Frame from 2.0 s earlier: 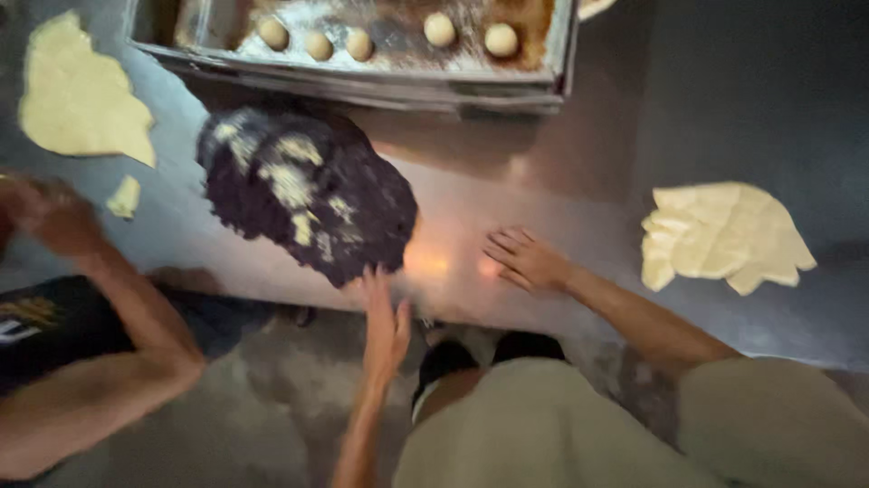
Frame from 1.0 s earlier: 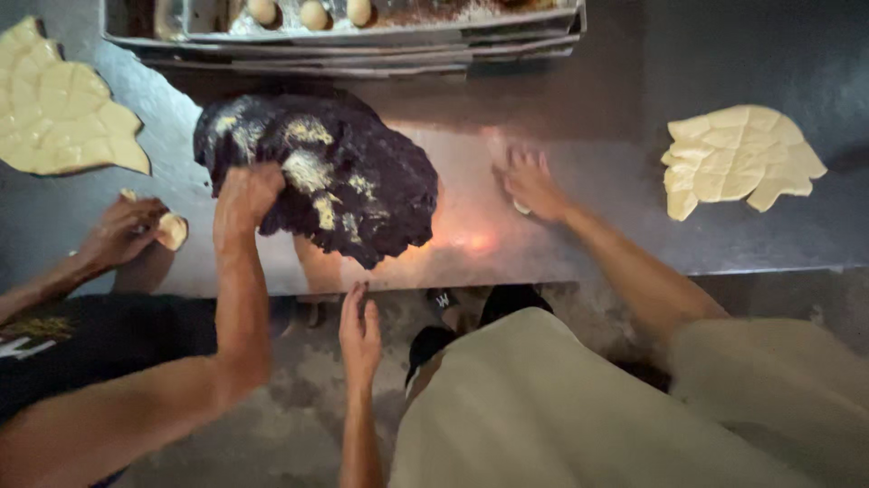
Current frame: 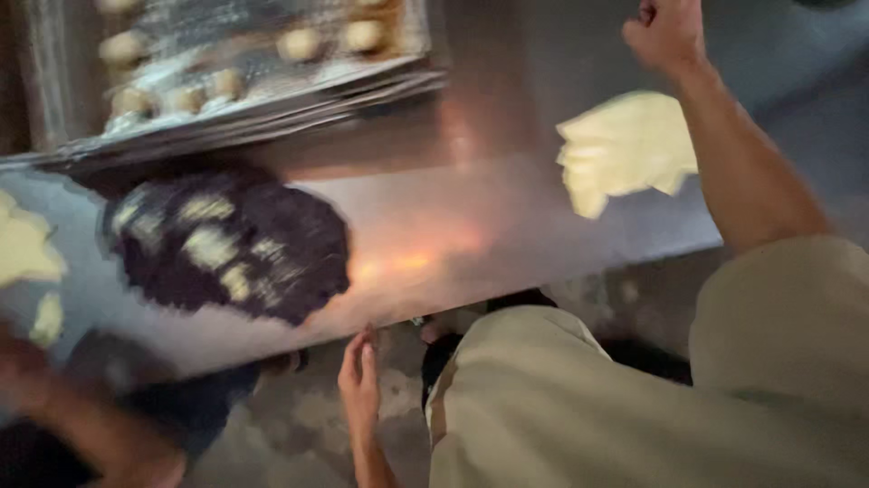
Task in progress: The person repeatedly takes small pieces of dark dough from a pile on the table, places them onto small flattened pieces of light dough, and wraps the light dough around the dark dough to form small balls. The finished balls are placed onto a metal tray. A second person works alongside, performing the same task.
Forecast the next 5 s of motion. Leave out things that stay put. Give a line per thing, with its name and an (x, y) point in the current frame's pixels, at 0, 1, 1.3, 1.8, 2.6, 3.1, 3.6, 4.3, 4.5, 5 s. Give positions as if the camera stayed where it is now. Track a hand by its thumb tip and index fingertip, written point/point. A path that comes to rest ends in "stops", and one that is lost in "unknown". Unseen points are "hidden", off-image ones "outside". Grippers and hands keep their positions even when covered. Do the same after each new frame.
small light dough piece: hidden hidden (655, 240) (571, 274) (359, 360) (341, 343) (339, 349) (370, 257) (408, 228) (446, 226)
pinch of dark dough: hidden hidden hidden hidden hidden hidden hidden (378, 261) (416, 232) hidden
left hand: (369, 347)/(368, 330) (512, 210)/(509, 195) (501, 234)/(502, 224) (520, 268)/(548, 294) (333, 355)/(352, 346) (328, 346)/(329, 329) (310, 322)/(338, 341) (366, 261)/(363, 247) (410, 242)/(396, 222) (441, 239)/(437, 215)
right hand: (623, 16)/(640, 21) (657, 167)/(673, 174) (661, 237)/(660, 240) (572, 286)/(575, 268) (344, 292)/(353, 265) (348, 295)/(345, 268) (355, 288)/(350, 271) (412, 276)/(404, 249) (425, 238)/(418, 217) (450, 230)/(447, 222)

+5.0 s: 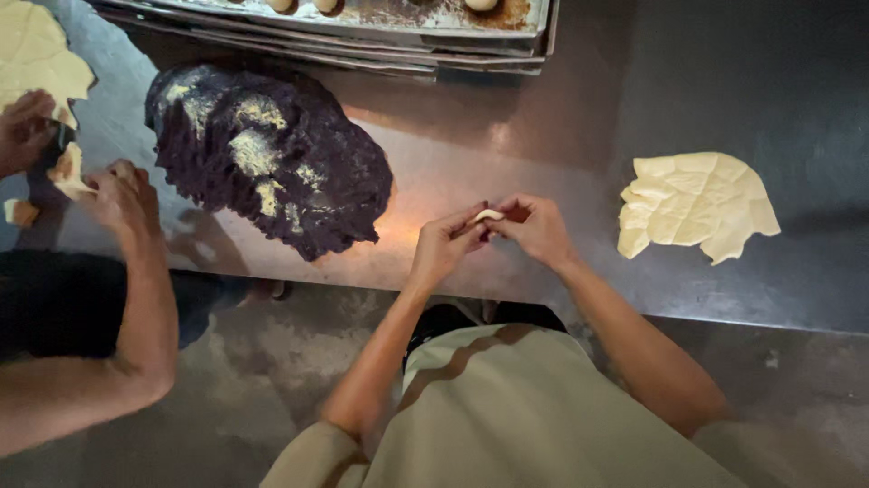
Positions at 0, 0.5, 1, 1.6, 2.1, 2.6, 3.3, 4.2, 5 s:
small light dough piece: (489, 216) (491, 229) (485, 236) (486, 224) (481, 224) (527, 215) (543, 209) (534, 224) hidden
left hand: (481, 226)/(484, 202) (489, 242)/(486, 220) (482, 232)/(487, 218) (477, 225)/(482, 215) (475, 225)/(471, 198) (518, 212)/(524, 193) (525, 198)/(548, 190) (516, 215)/(536, 215) (393, 276)/(366, 243)
right hand: (492, 220)/(491, 212) (498, 234)/(495, 228) (496, 237)/(491, 221) (493, 231)/(484, 220) (484, 220)/(487, 213) (545, 216)/(544, 205) (562, 217)/(560, 199) (547, 228)/(540, 213) (491, 237)/(474, 202)

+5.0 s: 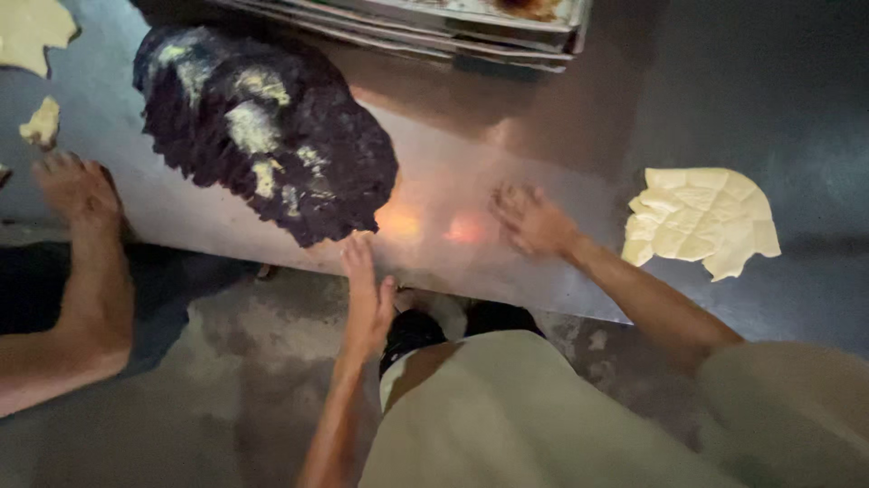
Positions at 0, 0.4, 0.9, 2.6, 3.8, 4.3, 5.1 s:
small light dough piece: hidden hidden hidden hidden (772, 382) (600, 349) (319, 295)
left hand: (392, 270)/(366, 233) (346, 281)/(331, 249) (336, 276)/(326, 244) (432, 221)/(442, 207) (722, 249)/(749, 220) (642, 243)/(657, 264) (313, 288)/(319, 276)
right hand: (493, 236)/(479, 199) (504, 180)/(524, 151) (489, 146)/(512, 98) (857, 208)/(865, 205) (778, 371)/(766, 367) (654, 280)/(659, 253) (354, 232)/(381, 211)

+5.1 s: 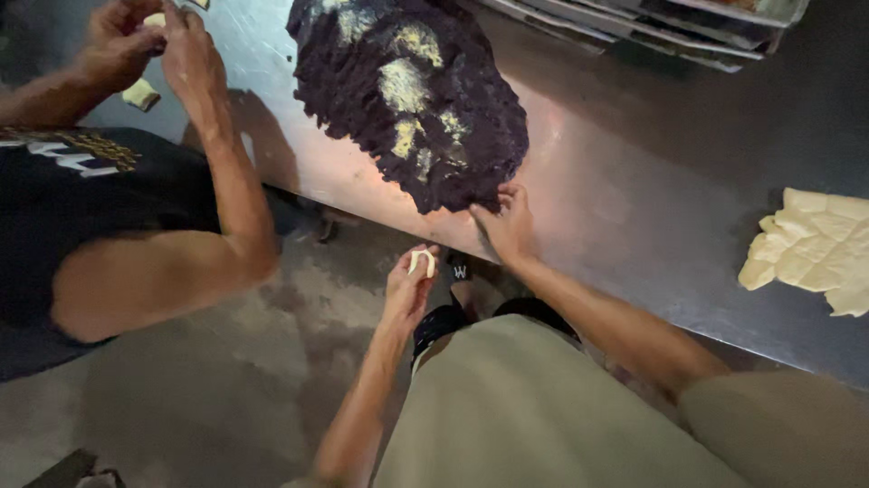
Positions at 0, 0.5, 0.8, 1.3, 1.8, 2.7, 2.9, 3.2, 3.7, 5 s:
small light dough piece: (424, 263) (427, 263) (421, 266) (437, 246) (440, 242) (531, 219) (542, 223) (557, 235) (574, 226) (569, 226)
pinch of dark dough: hidden hidden hidden (507, 184) (509, 202) (534, 226) hidden hidden hidden hidden
left hand: (420, 255)/(425, 245) (411, 238)/(432, 253) (403, 242)/(426, 256) (425, 245)/(424, 227) (431, 212)/(441, 243) (527, 234)/(529, 207) (533, 227)/(536, 205) (552, 233)/(560, 217) (564, 228)/(567, 213) (561, 225)/(568, 208)
right hand: (475, 207)/(501, 190) (482, 204)/(486, 183) (483, 207)/(478, 185) (490, 191)/(502, 178) (500, 208)/(504, 192) (539, 225)/(536, 202) (550, 229)/(548, 210) (564, 245)/(573, 230) (579, 226)/(599, 202) (582, 236)/(578, 219)

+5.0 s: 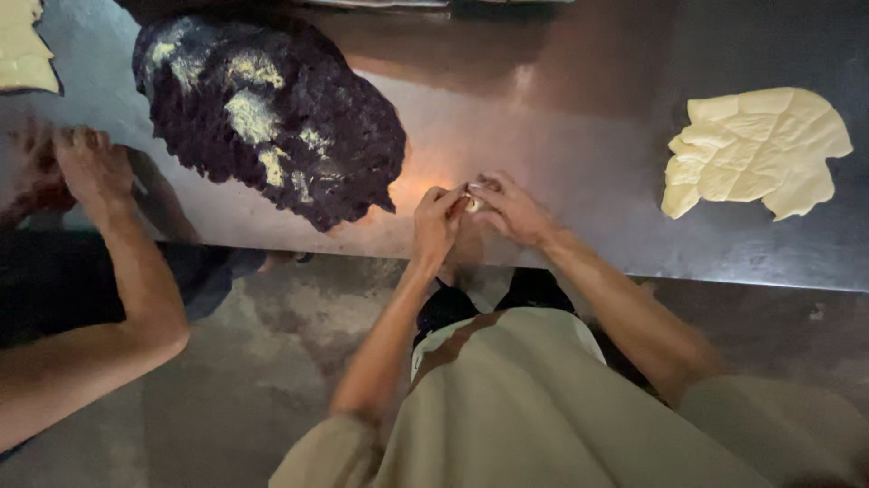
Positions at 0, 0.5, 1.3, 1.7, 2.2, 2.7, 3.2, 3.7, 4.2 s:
small light dough piece: (472, 202) (488, 192) (478, 188) (523, 170) (527, 194) (527, 207) (543, 192) hidden hidden
left hand: (464, 203)/(465, 185) (474, 207)/(475, 186) (467, 197)/(468, 171) (530, 166)/(544, 147) (528, 185)/(545, 173) (524, 200)/(544, 191) (559, 184)/(568, 169) (542, 223)/(547, 180) (394, 288)/(370, 253)
right hand: (490, 208)/(478, 194) (483, 190)/(484, 178) (482, 194)/(478, 178) (549, 169)/(545, 156) (563, 190)/(559, 170) (560, 217)/(555, 197) (597, 197)/(604, 179) (604, 162)/(632, 108) (506, 162)/(516, 118)

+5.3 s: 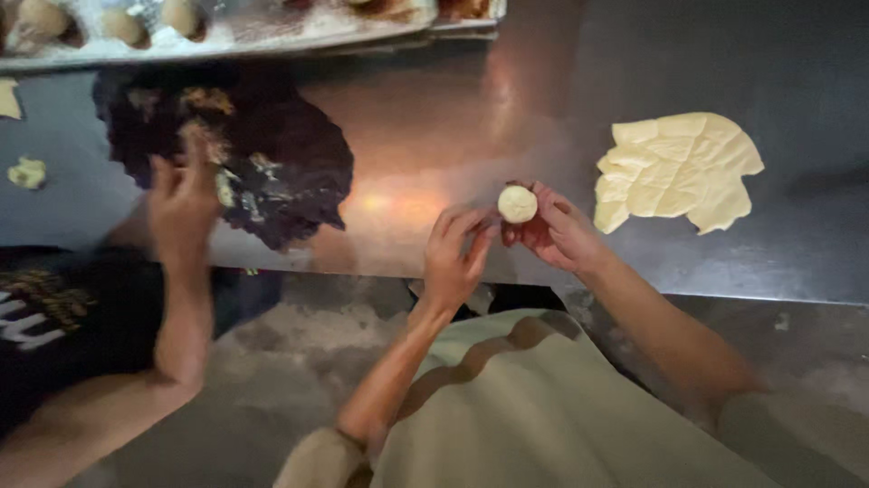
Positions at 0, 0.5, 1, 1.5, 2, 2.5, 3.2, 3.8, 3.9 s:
scored sheet of light dough: (678, 169) (678, 169) (678, 169) (678, 169) (676, 182) (719, 141) (561, 110) stops
small light dough piece: (517, 205) (454, 75) outside outside outside outside outside hidden hidden
small light dough piece: hidden hidden hidden hidden hidden hidden (618, 249) (384, 246) (358, 254)
left hand: (488, 232)/(482, 213) (389, 284)/(389, 272) (322, 346)/(322, 334) (427, 228)/(432, 214) (650, 157)/(644, 114) (624, 166)/(612, 143) (409, 244)/(413, 234) (376, 230)/(399, 222) (340, 243)/(359, 235)
right hand: (544, 194)/(512, 189) (457, 92)/(445, 44) unknown

